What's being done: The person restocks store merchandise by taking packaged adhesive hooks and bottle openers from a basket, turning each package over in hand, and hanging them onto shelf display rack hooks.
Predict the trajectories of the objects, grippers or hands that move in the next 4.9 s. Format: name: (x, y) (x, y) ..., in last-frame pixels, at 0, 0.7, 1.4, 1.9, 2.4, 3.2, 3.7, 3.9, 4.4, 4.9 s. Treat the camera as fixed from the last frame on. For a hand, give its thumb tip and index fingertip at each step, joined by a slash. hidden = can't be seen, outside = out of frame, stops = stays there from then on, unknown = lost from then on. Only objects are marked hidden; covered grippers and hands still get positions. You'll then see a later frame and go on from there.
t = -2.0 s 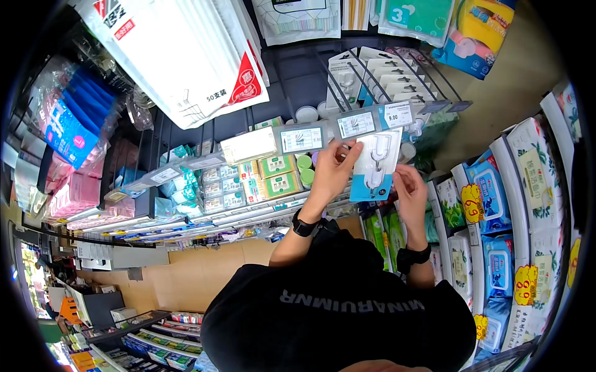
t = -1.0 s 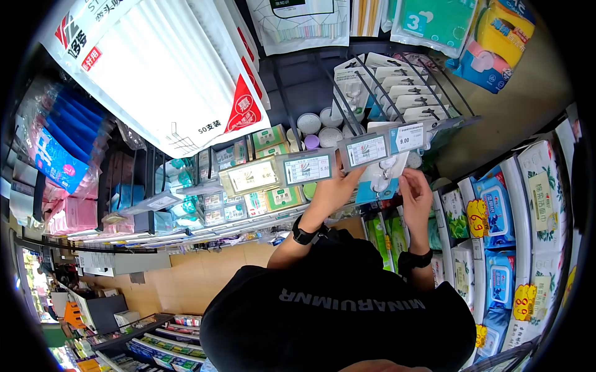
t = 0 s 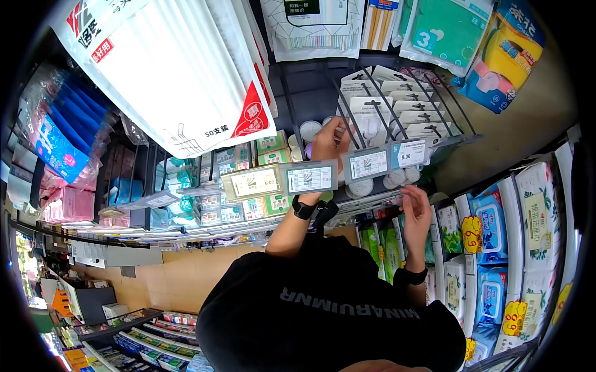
blue and white adhesive hook pack: (369, 126) (356, 112) (360, 124) stops
left hand: (356, 129)/(350, 127) (350, 127)/(340, 121) (357, 248)/(361, 237) (351, 324)/(356, 314) (350, 362)/(354, 353) outside outside outside outside outside
right hand: (407, 196)/(406, 187) (409, 209)/(409, 201) (409, 263)/(414, 249) (402, 328)/(409, 316) (398, 362)/(404, 352) outside outside outside outside unknown

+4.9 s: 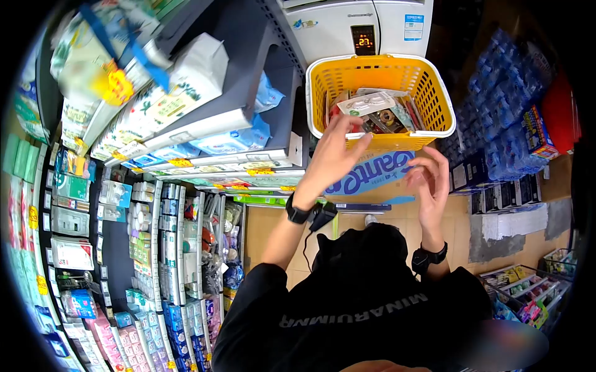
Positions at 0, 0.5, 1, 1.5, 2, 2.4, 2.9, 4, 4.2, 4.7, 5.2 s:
white adhesive hook pack with green dot: (366, 103) (366, 103) (372, 105) (371, 105) (374, 103) (380, 93) (412, 107) (411, 125) (414, 126) (415, 132) (411, 128)
left hand: (368, 138)/(360, 123) (379, 109)/(365, 89) (368, 118)/(358, 97) (368, 120)/(356, 97) (371, 115)/(360, 94) (390, 111)/(366, 88) (423, 135)/(397, 95) (401, 133)/(401, 126) (414, 138)/(408, 124) (425, 144)/(414, 126) (415, 140)/(400, 126)
right hand: (418, 172)/(426, 148) (443, 139)/(443, 121) (444, 134)/(443, 117) (452, 132)/(449, 117) (451, 135)/(450, 120) (440, 135)/(437, 118) (432, 124)/(432, 113) (430, 134)/(433, 114) (425, 138)/(430, 113) (427, 142)/(427, 116) (437, 135)/(434, 117)

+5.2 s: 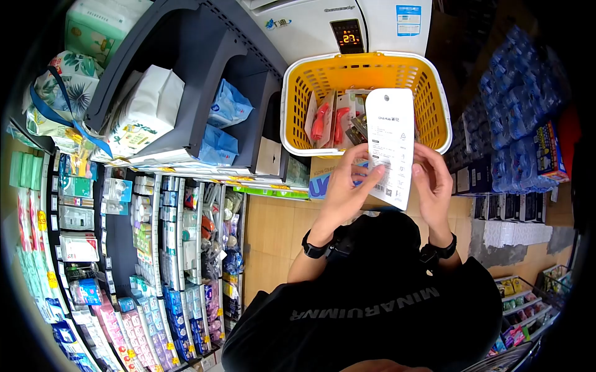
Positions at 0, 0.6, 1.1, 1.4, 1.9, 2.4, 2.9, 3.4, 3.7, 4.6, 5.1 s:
white adhesive hook pack with green dot: (390, 149) (389, 148) (386, 152) (381, 155) (373, 165) (343, 164) (262, 208) (198, 268) (183, 288) (154, 262) (137, 238)
left hand: (384, 171)/(372, 149) (361, 164)/(364, 150) (358, 168)/(361, 155) (357, 172)/(357, 159) (377, 183)/(371, 156) (337, 185)/(326, 163) (253, 229)/(251, 221) (200, 284)/(200, 280) (186, 299)/(186, 297) (148, 270)/(149, 267) (129, 245)/(130, 243)
right hand: (413, 166)/(413, 143) (418, 161)/(419, 142) (415, 164)/(416, 143) (403, 170)/(407, 142) (380, 185)/(380, 158) (371, 181)/(369, 162) (289, 207)/(282, 194) (209, 260)/(202, 252) (188, 280)/(182, 274) (159, 253)/(157, 249) (141, 227)/(141, 225)

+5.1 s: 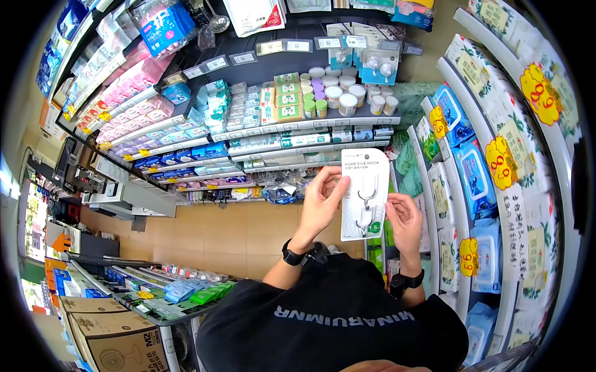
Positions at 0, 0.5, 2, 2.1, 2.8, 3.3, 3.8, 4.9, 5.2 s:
white adhesive hook pack with green dot: (364, 194) (360, 155) (355, 77) (355, 78) (354, 66) (352, 61) (354, 64) (349, 52) (348, 49)
left hand: (347, 180)/(347, 173) (353, 124)/(354, 122) (345, 67)/(339, 53) (347, 66)/(344, 57) (350, 59)/(348, 49) (351, 53)/(348, 45) (354, 56)/(350, 48) (344, 37)/(339, 35) (342, 34)/(336, 35)
right hand: (387, 205)/(387, 198) (381, 162)/(381, 157) (365, 51)/(371, 45) (364, 50)/(371, 45) (363, 51)/(371, 46) (361, 51)/(369, 45) (360, 51)/(369, 45) (367, 60)/(375, 53) (370, 68)/(378, 61)

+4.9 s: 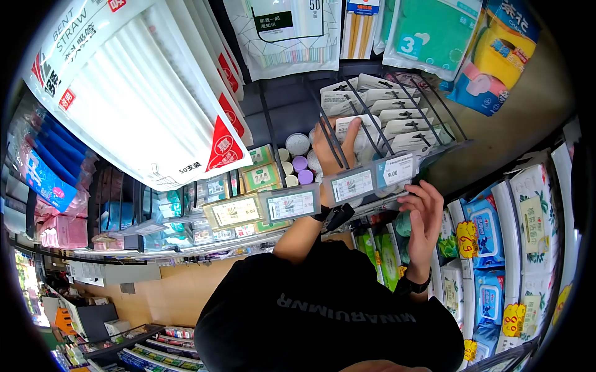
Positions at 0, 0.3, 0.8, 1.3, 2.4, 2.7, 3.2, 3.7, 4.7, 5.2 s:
white adhesive hook pack with green dot: (359, 138) (356, 129) (351, 125) (342, 134) (342, 134) (342, 134) (342, 134) (342, 134) hidden hidden
left hand: (361, 126)/(351, 120) (354, 117)/(343, 114) (349, 119)/(335, 116) (333, 189)/(319, 172) (344, 348)/(349, 334) (349, 369)/(353, 357) outside outside outside outside
right hand: (413, 210)/(423, 182) (412, 216)/(421, 191) (411, 225)/(417, 201) (394, 231)/(398, 205) (395, 351)/(398, 334) outside/(401, 359) outside outside outside outside

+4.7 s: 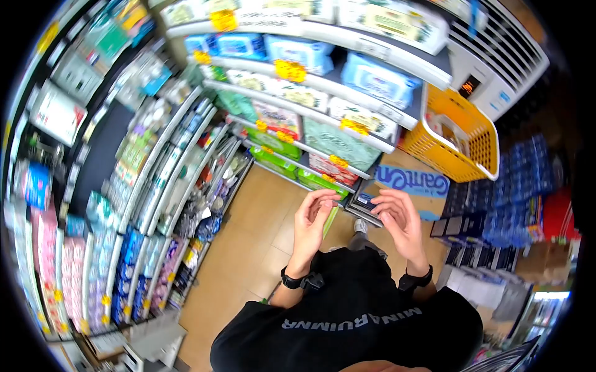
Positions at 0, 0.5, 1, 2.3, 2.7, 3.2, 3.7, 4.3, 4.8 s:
blue flower-shaped hook pack: hidden (459, 147) (459, 147) (459, 147) (461, 151) (466, 146) (490, 135) (492, 143) (487, 146)
left hand: (331, 201)/(334, 192) (441, 175)/(440, 165) (484, 129)/(479, 126) (458, 131)/(455, 131) (461, 134)/(458, 133) (466, 128)/(466, 130) (479, 132)/(478, 126) (486, 149)/(484, 137) (479, 139)/(477, 139)
right hand: (383, 214)/(383, 193) (467, 192)/(468, 178) (496, 178)/(496, 169) (501, 179)/(501, 171) unknown

